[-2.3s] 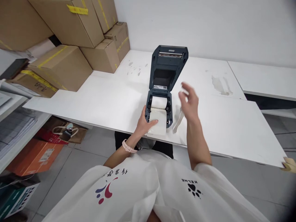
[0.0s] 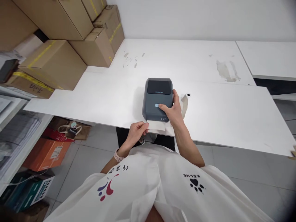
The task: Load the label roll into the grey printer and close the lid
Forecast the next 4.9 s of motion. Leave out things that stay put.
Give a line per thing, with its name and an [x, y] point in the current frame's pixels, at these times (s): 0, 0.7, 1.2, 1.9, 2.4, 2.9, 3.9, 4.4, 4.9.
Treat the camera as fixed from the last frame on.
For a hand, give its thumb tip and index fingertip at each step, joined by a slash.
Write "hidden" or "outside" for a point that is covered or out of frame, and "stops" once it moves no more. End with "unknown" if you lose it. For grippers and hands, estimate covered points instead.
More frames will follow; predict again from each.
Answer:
grey label printer lid: [159, 99] [158, 99] [164, 60] [163, 54] stops
large wide white label roll: [157, 96] [157, 96] [157, 96] [156, 96] [190, 82] [180, 80] [177, 83] stops
small narrow white label roll: [187, 96] [187, 96] [187, 96] [187, 96] [187, 96] [187, 96] [184, 103] [154, 97] [156, 99]
left hand: [149, 123]/[147, 131] [138, 111]/[142, 104] [148, 99]/[146, 88] stops
right hand: [159, 103]/[174, 87] [179, 105]/[174, 96] [178, 63]/[188, 48] [152, 104]/[146, 85] [186, 93]/[188, 64] [177, 86]/[177, 67] [183, 106]/[180, 102] [155, 97]/[152, 93] [153, 128]/[151, 110]

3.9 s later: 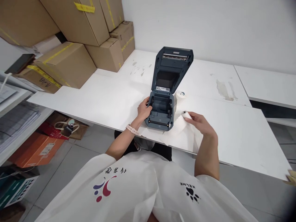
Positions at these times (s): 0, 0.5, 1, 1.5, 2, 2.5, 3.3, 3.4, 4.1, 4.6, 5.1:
grey label printer lid: [172, 68] [172, 68] [172, 68] [172, 68] [172, 68] [171, 73] [162, 106] [162, 106] [162, 107] [162, 107] [171, 75]
small narrow white label roll: [186, 115] [158, 105] [160, 107] stops
left hand: [150, 108]/[151, 96] [150, 107]/[151, 96] [150, 107]/[151, 97] [154, 106]/[151, 96] [155, 106]/[151, 97] [165, 135]/[167, 130] [156, 113]/[151, 104] [156, 114]/[150, 105] [162, 129]/[158, 139] [148, 125]/[148, 137] [154, 108]/[151, 99]
right hand: [184, 118]/[181, 113] [159, 106]/[155, 101] [154, 135]/[153, 118] [159, 128]/[152, 121] [190, 84]/[193, 70] [199, 66]/[186, 58] [168, 118]/[158, 113] [169, 118]/[158, 113] [168, 119]/[161, 113] [164, 124]/[166, 112] [185, 72]/[195, 50]

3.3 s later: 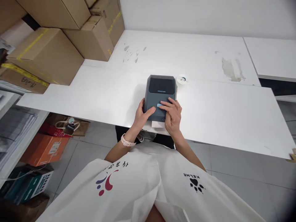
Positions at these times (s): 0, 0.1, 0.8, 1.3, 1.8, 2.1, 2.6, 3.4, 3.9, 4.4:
grey label printer lid: [161, 97] [161, 98] [161, 98] [161, 98] [169, 59] [170, 49] stops
large wide white label roll: [181, 81] [181, 81] [181, 81] [181, 81] [181, 81] [181, 81] [181, 81] [181, 81] [181, 83] [164, 87]
small narrow white label roll: [159, 98] [159, 98] [159, 98] [159, 98] [159, 98] [159, 98] [159, 101] [186, 96] stops
left hand: [155, 106]/[148, 96] [154, 108]/[148, 97] [163, 123]/[158, 133] [147, 119]/[148, 131] [152, 100]/[149, 90] [151, 99]/[149, 87] [147, 99]/[148, 85] [147, 99]/[146, 84] stops
right hand: [169, 111]/[157, 106] [169, 110]/[157, 106] [168, 112]/[161, 106] [164, 117]/[165, 104] [187, 53]/[200, 19] [170, 74]/[163, 68] [158, 105]/[151, 99] [184, 103]/[184, 95] [177, 89]/[179, 80] [164, 96]/[162, 81]

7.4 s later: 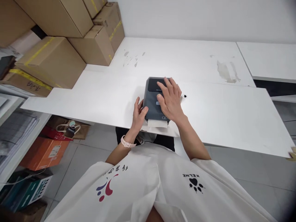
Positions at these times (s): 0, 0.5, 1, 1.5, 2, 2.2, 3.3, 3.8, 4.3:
grey label printer lid: [158, 99] [159, 99] [159, 100] [159, 100] [159, 99] [159, 101] [165, 65] [164, 59] [163, 55]
left hand: [147, 106]/[140, 96] [147, 108]/[144, 100] [154, 123]/[152, 131] [137, 116]/[141, 118] [143, 113]/[142, 103] [142, 113]/[142, 103] [150, 93]/[145, 82] [148, 100]/[150, 90] [148, 100]/[151, 91]
right hand: [158, 95]/[156, 83] [161, 97]/[162, 82] [159, 97]/[161, 86] [159, 104]/[162, 87] [164, 112]/[172, 99] [168, 113]/[174, 101] [176, 74]/[190, 54] [164, 70]/[174, 47] [165, 65]/[177, 37]

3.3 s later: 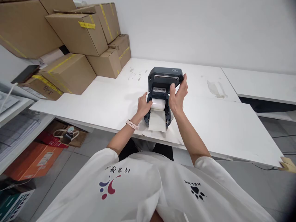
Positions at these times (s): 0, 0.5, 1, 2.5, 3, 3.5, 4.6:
grey label printer lid: [165, 79] [164, 74] [164, 72] stops
large wide white label roll: [158, 105] [158, 105] [158, 105] [179, 92] [175, 94] stops
small narrow white label roll: [181, 106] [181, 106] [181, 106] [181, 106] [181, 106] [162, 98] [157, 107]
left hand: [152, 101]/[148, 92] [150, 107]/[152, 99] [150, 107]/[153, 100] [149, 108]/[152, 99] [150, 108]/[152, 99] [150, 108]/[152, 99] [152, 107]/[151, 99]
right hand: [174, 86]/[184, 73] [164, 83]/[172, 67] [165, 79]/[174, 61] [179, 98]/[178, 88] [182, 108]/[180, 101] [161, 102]/[157, 98] [149, 123]/[149, 113]

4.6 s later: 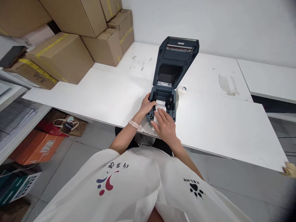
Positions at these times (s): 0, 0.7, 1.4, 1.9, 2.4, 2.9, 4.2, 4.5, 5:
grey label printer lid: [175, 61] [175, 61] [175, 62] [164, 103] [164, 103] [164, 103] [175, 61] stops
small narrow white label roll: [160, 103] [160, 103] [160, 103] [160, 103] [160, 103] [160, 103] [160, 103] [160, 103] [173, 108]
left hand: [155, 103]/[154, 93] [157, 102]/[155, 93] [159, 123]/[147, 107] [153, 108]/[147, 100] [154, 117]/[145, 108] [162, 127]/[159, 134] [157, 102]/[153, 92] [155, 102]/[153, 92] [151, 103]/[152, 91]
right hand: [152, 121]/[152, 110] [151, 123]/[152, 113] [206, 45]/[190, 37] [172, 111]/[171, 101] [173, 110]/[176, 101] [167, 115]/[164, 110] [187, 54]/[204, 28] [163, 90]/[159, 90] [176, 112]/[167, 105]

